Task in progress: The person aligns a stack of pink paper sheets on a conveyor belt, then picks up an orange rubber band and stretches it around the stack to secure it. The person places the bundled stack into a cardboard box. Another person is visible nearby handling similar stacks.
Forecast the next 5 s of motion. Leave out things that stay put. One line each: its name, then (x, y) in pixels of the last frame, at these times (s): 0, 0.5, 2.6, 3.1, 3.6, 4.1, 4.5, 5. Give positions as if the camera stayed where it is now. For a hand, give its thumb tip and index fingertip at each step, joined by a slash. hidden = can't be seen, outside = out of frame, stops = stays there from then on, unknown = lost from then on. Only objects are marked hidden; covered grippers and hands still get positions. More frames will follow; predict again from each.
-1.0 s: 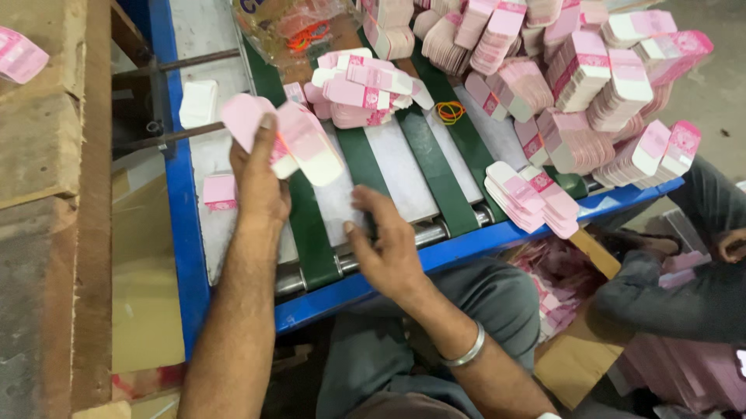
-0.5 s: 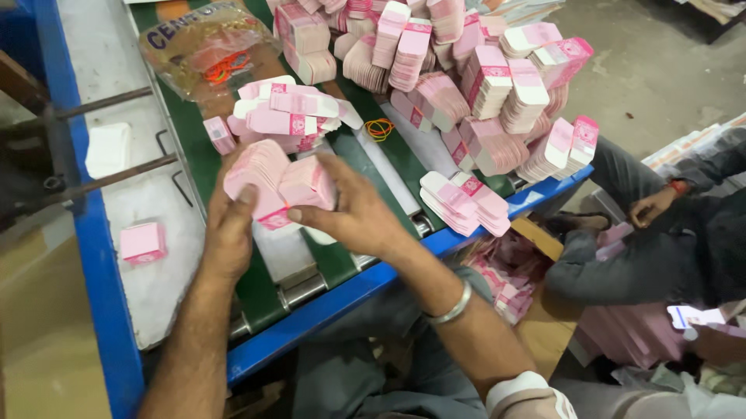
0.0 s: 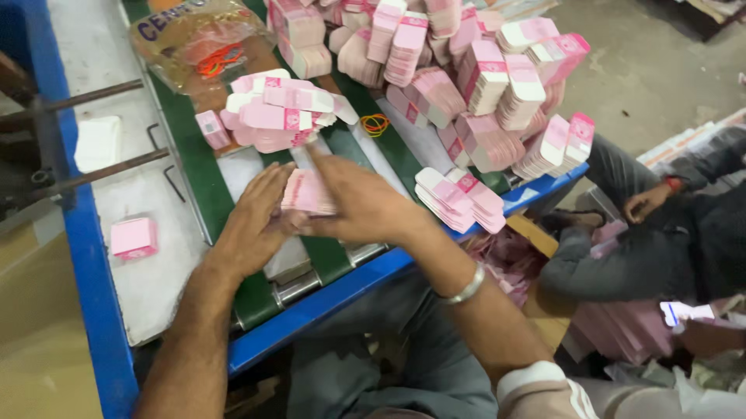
stack of pink paper sheets: (308, 193) (317, 198) outside outside outside hidden hidden hidden
loose pile of pink and white paper sheets: (280, 111) (280, 111) (280, 111) (280, 111) (280, 111) (280, 111) (280, 111) (247, 102)
left hand: (306, 216)/(293, 169) (323, 256)/(281, 162) unknown
right hand: (310, 228)/(315, 146) (330, 224)/(342, 162) outside outside outside (412, 271)/(435, 231) (290, 162)/(269, 90) (279, 132)/(254, 86)

